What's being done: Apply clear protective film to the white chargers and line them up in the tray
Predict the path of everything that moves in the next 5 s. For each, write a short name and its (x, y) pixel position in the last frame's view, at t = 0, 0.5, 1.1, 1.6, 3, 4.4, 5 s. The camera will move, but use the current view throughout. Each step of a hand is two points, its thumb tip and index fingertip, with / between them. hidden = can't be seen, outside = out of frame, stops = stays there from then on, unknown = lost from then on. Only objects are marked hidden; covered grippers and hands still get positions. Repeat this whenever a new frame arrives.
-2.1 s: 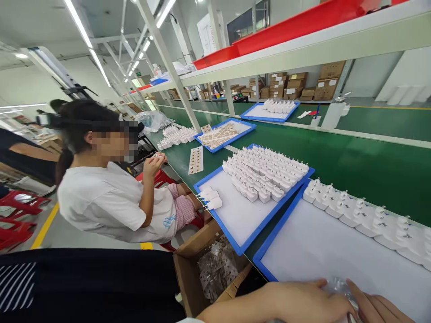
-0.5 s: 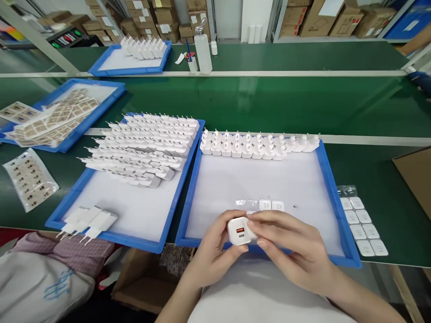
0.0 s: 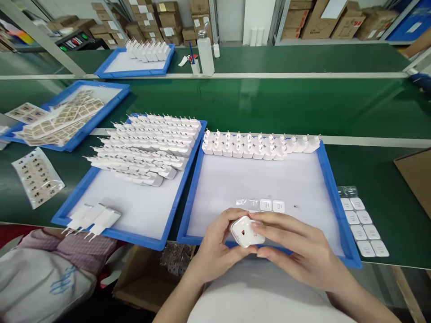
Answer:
white USB charger: (242, 231) (236, 237) (239, 239) (239, 236) (241, 238) (243, 230) (236, 224)
small square protective film cover: (247, 231) (263, 234) (242, 238) (240, 235) (242, 239) (244, 229) (236, 224)
left hand: (256, 252)/(250, 215) (255, 244)/(241, 227) (256, 239)/(252, 228) (255, 236)/(250, 227) (239, 238)/(251, 231) (241, 235)/(252, 221) (222, 212)/(234, 208)
right hand: (265, 243)/(251, 228) (276, 241)/(267, 237) (257, 245)/(244, 243) (255, 241)/(239, 235) (254, 246)/(249, 231) (257, 236)/(246, 241) (240, 235)/(241, 204)

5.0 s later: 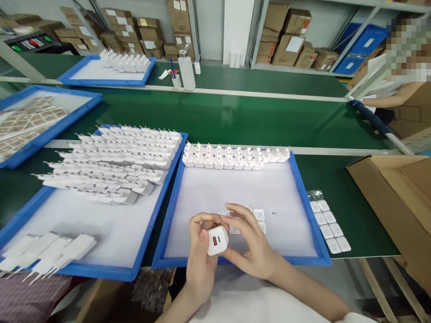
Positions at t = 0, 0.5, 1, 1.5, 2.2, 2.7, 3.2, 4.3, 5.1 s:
white USB charger: (217, 240) (283, 171) (263, 168) stops
white USB charger: (77, 249) (77, 249) (61, 260) (162, 232) (221, 230) (224, 230) (210, 231) (217, 240) (231, 256)
small square protective film cover: (217, 240) (290, 173) hidden hidden hidden hidden hidden hidden hidden
small square protective film cover: hidden (236, 233) (236, 233) (236, 231) (235, 229) (241, 233) (246, 233) (252, 223) (231, 255)
left hand: (203, 228)/(215, 223) (172, 231)/(174, 209) (84, 254)/(69, 245) (157, 234)/(155, 223) (219, 221)/(223, 222) (224, 222)/(226, 222) (208, 222)/(214, 219) (245, 250)/(227, 237) (244, 263)/(239, 251)
right hand: (221, 251)/(221, 218) (279, 176)/(277, 169) (267, 174)/(263, 160) (236, 234)/(226, 228) (238, 229)/(233, 231) (250, 237)/(251, 245) (240, 230)/(247, 231) (253, 240)/(256, 229) (243, 262)/(228, 259)

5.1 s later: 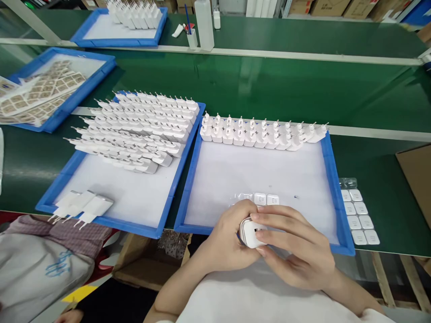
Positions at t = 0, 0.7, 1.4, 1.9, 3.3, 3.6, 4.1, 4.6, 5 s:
white USB charger: (249, 232) (249, 233) (251, 233) (255, 240) (252, 239) (251, 236) (251, 233) (249, 231) (253, 230)
left hand: (264, 241)/(260, 229) (263, 238)/(259, 229) (266, 245)/(258, 230) (269, 268)/(273, 237) (248, 229)/(261, 238) (246, 221)/(261, 235) (256, 234)/(262, 233) (257, 233)/(262, 230) (252, 223)/(266, 228)
right hand: (265, 242)/(254, 239) (262, 239)/(251, 238) (264, 243)/(255, 241) (265, 250)/(261, 221) (262, 246)/(252, 228) (263, 246)/(253, 229) (259, 248)/(264, 218) (258, 244)/(262, 219) (265, 237)/(260, 248)

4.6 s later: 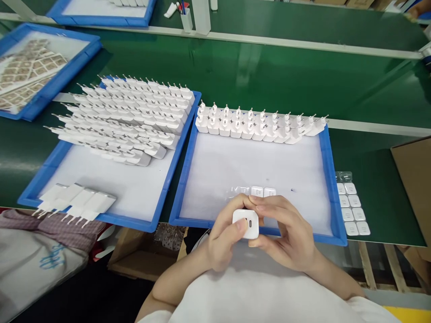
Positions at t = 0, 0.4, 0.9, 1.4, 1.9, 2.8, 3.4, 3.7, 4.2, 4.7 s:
white USB charger: (245, 224) (250, 223) (255, 228) (259, 222) (255, 221) (254, 223) (249, 239) (246, 239) (240, 222) (293, 176)
small square protective film cover: (245, 224) (250, 222) (255, 228) (259, 218) (255, 213) (254, 223) (249, 241) (246, 240) (239, 223) (289, 173)
left hand: (253, 226)/(259, 223) (249, 217)/(262, 221) (265, 239)/(269, 223) (252, 209)/(268, 217) (248, 204)/(264, 213) (239, 201)/(264, 223) (259, 243)/(256, 241) (260, 240)/(255, 241) (243, 207)/(247, 218) (217, 196)/(228, 169)
right hand: (254, 237)/(259, 212) (262, 230)/(256, 241) (266, 241)/(257, 217) (266, 238)/(273, 204) (264, 228)/(261, 205) (258, 238)/(264, 204) (252, 251)/(268, 221) (252, 246)/(266, 227) (247, 224)/(247, 200) (290, 183)/(291, 168)

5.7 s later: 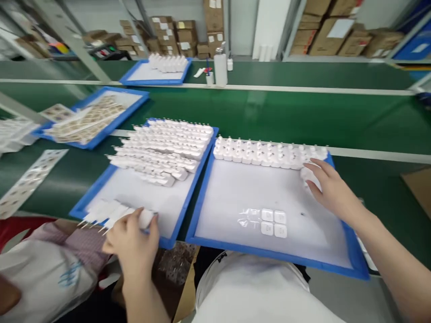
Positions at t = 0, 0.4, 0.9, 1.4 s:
white USB charger: (310, 178) (312, 175) (314, 161) (312, 160)
white USB charger: (143, 218) (190, 212) (253, 217) (261, 229)
left hand: (153, 215)/(142, 210) (193, 215)/(183, 202) (250, 219)/(251, 213) (257, 238)/(261, 221)
right hand: (306, 180)/(300, 166) (306, 179)/(306, 169) (314, 153)/(318, 154) (274, 207)/(272, 203)

